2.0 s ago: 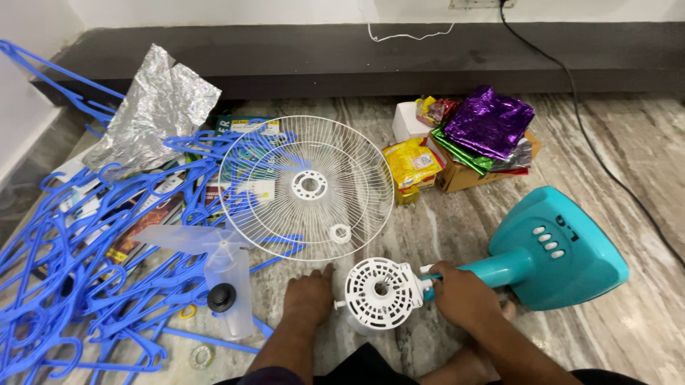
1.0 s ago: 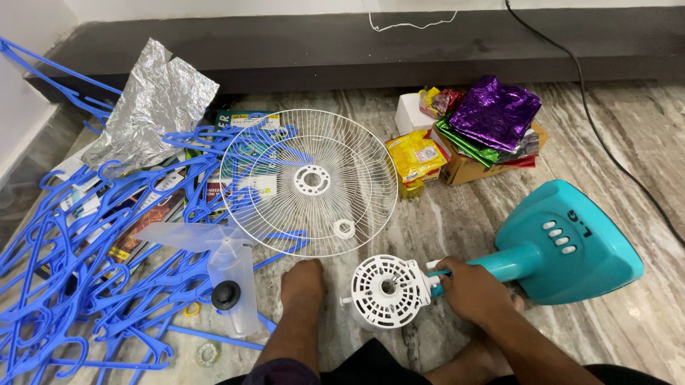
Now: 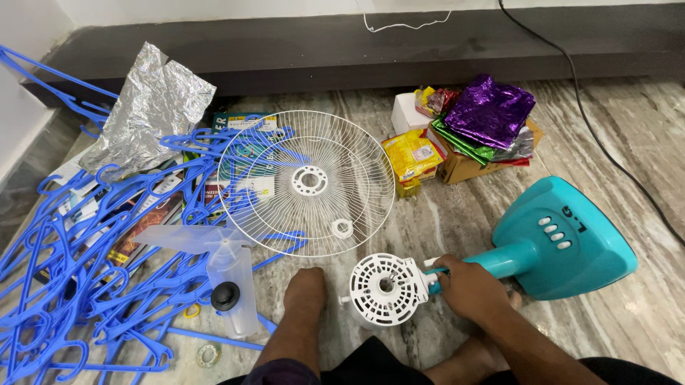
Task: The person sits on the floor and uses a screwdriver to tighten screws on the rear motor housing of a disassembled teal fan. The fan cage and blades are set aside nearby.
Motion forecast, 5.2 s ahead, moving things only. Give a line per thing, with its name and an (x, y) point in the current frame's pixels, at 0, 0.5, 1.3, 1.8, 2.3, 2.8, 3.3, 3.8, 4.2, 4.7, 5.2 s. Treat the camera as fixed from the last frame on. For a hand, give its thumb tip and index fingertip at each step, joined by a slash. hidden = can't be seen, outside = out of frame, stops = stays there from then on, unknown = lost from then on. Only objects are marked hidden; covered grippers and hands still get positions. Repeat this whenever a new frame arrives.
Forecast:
yellow-handled screwdriver: hidden hidden (445, 292) (441, 294) (437, 296) (432, 298) (444, 276) (443, 280) (440, 281) (436, 292) (439, 280)
small metal screw: hidden hidden (356, 295) hidden hidden hidden hidden hidden (395, 297) (394, 287) (396, 291)
left hand: (315, 286)/(318, 282) (317, 283)/(315, 277) (367, 308)/(360, 291) (404, 328)/(390, 300) (406, 325)/(392, 292) (359, 285)/(345, 271) (379, 310)/(357, 255) (389, 298)/(385, 270) (400, 311)/(396, 298) (392, 321)/(390, 286) (399, 296)/(399, 287)
right hand: (440, 276)/(437, 266) (442, 279)/(438, 267) (426, 305)/(418, 281) (412, 332)/(405, 302) (410, 326)/(404, 320) (419, 299)/(419, 289) (430, 276)/(428, 279) (424, 276)/(426, 282) (418, 281)/(414, 274) (412, 300)/(408, 296) (419, 279)/(413, 274)

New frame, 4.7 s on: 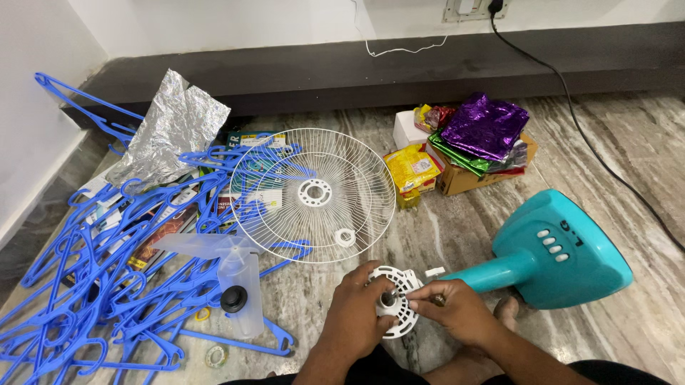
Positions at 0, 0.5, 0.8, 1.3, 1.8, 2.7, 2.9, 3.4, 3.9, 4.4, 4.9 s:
yellow-handled screwdriver: (438, 299) (441, 288) (441, 287) (440, 286) (436, 294) (438, 292) (438, 292) (433, 296) (433, 304) stops
left hand: (393, 326)/(391, 292) (400, 301)/(400, 292) (399, 304)/(400, 299) (396, 298)/(397, 296) (402, 298)/(399, 293) (400, 301)/(401, 294) (397, 303)/(400, 297) (397, 297)/(398, 287) (402, 327)/(374, 263) stops
right hand: (414, 307)/(410, 303) (420, 287)/(415, 282) (421, 283)/(414, 283) (420, 283)/(414, 282) (412, 295)/(410, 291) (417, 290)/(414, 287) (418, 289)/(414, 285) (413, 297)/(412, 293) (409, 307)/(406, 298) stops

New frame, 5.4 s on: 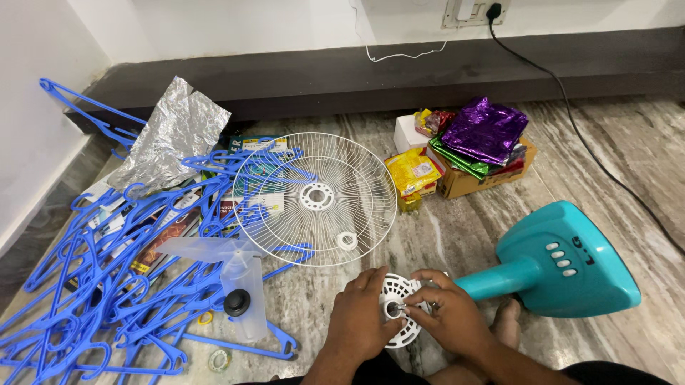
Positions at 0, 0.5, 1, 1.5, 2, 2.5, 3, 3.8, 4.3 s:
yellow-handled screwdriver: (433, 307) (433, 309) (432, 314) (439, 303) (446, 293) (466, 276) (434, 284) (431, 287) (425, 291)
left hand: (402, 328)/(381, 267) (401, 326)/(380, 267) (401, 323)/(379, 266) (403, 320)/(378, 266) (406, 344)/(373, 265) (394, 341)/(363, 267) (380, 328)/(359, 270) (399, 346)/(357, 272) (399, 350)/(359, 271)
right hand: (410, 313)/(408, 301) (409, 312)/(407, 298) (410, 313)/(405, 303) (413, 315)/(406, 302) (438, 301)/(429, 279) (457, 268)/(455, 251) (439, 281)/(441, 262) (429, 289)/(439, 270) (420, 300)/(426, 271)

